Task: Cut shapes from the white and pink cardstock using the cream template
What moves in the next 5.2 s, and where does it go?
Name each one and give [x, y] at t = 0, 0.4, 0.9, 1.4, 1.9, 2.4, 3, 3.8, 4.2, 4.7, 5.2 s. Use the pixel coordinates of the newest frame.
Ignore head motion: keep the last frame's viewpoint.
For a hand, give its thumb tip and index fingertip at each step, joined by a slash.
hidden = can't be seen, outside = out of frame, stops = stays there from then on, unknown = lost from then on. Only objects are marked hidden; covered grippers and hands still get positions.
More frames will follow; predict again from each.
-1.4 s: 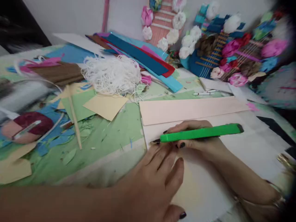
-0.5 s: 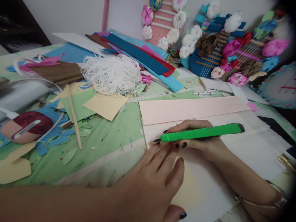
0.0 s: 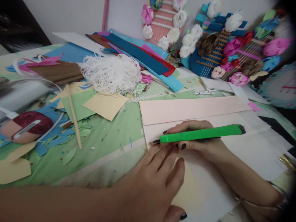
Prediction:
green utility knife: [200, 134] [201, 134] [201, 133] [201, 132] [202, 132] [202, 131] [202, 131] [204, 130] [204, 130] stops
right hand: [177, 146]/[172, 133] [177, 146]/[170, 134] [177, 145]/[171, 133] [179, 143]/[173, 134] [179, 143]/[173, 134] [179, 141]/[174, 133] [180, 142]/[174, 133] [181, 141]/[176, 131] [181, 140]/[177, 132] stops

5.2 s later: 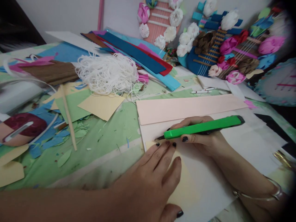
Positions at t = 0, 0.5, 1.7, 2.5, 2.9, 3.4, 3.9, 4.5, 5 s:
green utility knife: [202, 128] [203, 127] [206, 126] [205, 127] [205, 127] [207, 126] [207, 126] [208, 125] [210, 124]
right hand: [180, 138]/[175, 129] [182, 137]/[176, 128] [186, 136]/[181, 127] [184, 138]/[178, 128] [184, 138]/[179, 129] [185, 138]/[181, 128] [187, 136]/[182, 127] [188, 136]/[184, 126] [190, 136]/[186, 126]

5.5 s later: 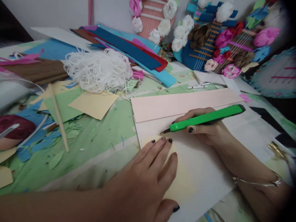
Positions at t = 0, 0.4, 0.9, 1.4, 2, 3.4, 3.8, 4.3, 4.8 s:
green utility knife: [205, 118] [206, 118] [207, 118] [208, 117] [209, 116] [211, 116] [211, 116] [217, 110] [221, 110]
cream cardstock template: [178, 182] [178, 182] [178, 182] [178, 182] [178, 182] [178, 182] [178, 182] [178, 182] outside
right hand: [187, 131]/[182, 121] [188, 130]/[183, 121] [189, 130]/[185, 121] [190, 129]/[185, 121] [192, 128]/[188, 120] [195, 126]/[190, 119] [194, 126]/[190, 120] [207, 111]/[200, 112] [214, 107]/[206, 110]

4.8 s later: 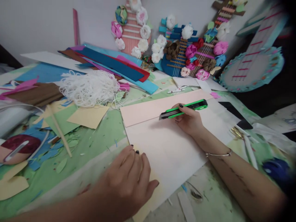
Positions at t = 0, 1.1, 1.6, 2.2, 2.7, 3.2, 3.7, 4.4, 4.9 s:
green utility knife: [184, 109] [186, 109] [185, 108] [184, 108] [183, 108] [187, 107] [195, 102] [200, 100] [215, 96]
cream cardstock template: [150, 191] [114, 185] stops
large pale pink cardstock sheet: [179, 134] [183, 130] [183, 130] [184, 132] [183, 131] [184, 130] [185, 128] [185, 125] [186, 122]
left hand: [156, 178]/[148, 160] [156, 188]/[162, 173] [153, 180]/[163, 169] [154, 183]/[173, 175] [161, 184]/[170, 176] [180, 180]/[181, 177] [185, 165]/[184, 164] [182, 152]/[179, 152] [186, 148]/[182, 149]
right hand: [179, 107]/[176, 110] [180, 104]/[180, 106] [179, 103]/[179, 107] [177, 103]/[178, 107] [177, 103]/[178, 107] [182, 100]/[182, 105] [190, 93]/[189, 100] [196, 90]/[196, 98] [214, 80]/[214, 96]

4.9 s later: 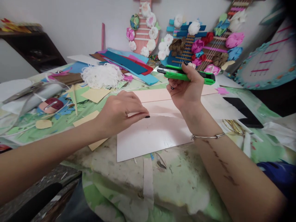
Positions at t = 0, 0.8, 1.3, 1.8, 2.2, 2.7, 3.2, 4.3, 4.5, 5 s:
green utility knife: [186, 75] [186, 68] [167, 86] [196, 60] [206, 50] [152, 130] [152, 130] [151, 129] [151, 129] [151, 133]
large pale pink cardstock sheet: [170, 106] [170, 108] [167, 113] [169, 104] [170, 99] [173, 94] [173, 92] [171, 100] [170, 99] [172, 98]
left hand: [150, 113]/[148, 116] [149, 120]/[148, 122] [148, 142]/[150, 140] [145, 107]/[146, 111] [142, 85]/[143, 91] [137, 80]/[138, 82] [135, 77]/[136, 80] [144, 84]/[145, 88] [143, 83]/[144, 87] [142, 84]/[142, 88]
right hand: [182, 58]/[185, 74] [183, 51]/[185, 66] [162, 75]/[164, 84] [198, 39]/[193, 59] [212, 30]/[208, 53] [146, 132]/[144, 135] [147, 132]/[145, 136] [145, 132]/[142, 134] [144, 131]/[142, 133] [145, 143]/[147, 144]

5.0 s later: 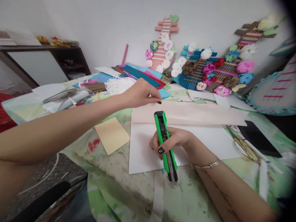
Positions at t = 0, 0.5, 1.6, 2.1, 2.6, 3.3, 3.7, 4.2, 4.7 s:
green utility knife: [166, 146] [217, 89] [174, 171] [174, 171] [176, 173] [173, 171] stops
large pale pink cardstock sheet: [184, 114] [177, 125] [174, 126] stops
left hand: [161, 101]/[159, 103] [151, 149]/[156, 150] [140, 151]/[151, 151] [140, 149]/[150, 150] [138, 153]/[152, 152] [137, 155]/[151, 154] [137, 155]/[151, 154] [137, 154]/[152, 154] [137, 152]/[152, 152]
right hand: [161, 155]/[162, 156] [199, 78]/[193, 86] [162, 167]/[160, 161] [163, 167]/[162, 162] [165, 170]/[163, 168] [166, 171]/[162, 170] [166, 172]/[163, 171] [166, 173]/[163, 171] [166, 174]/[163, 171]

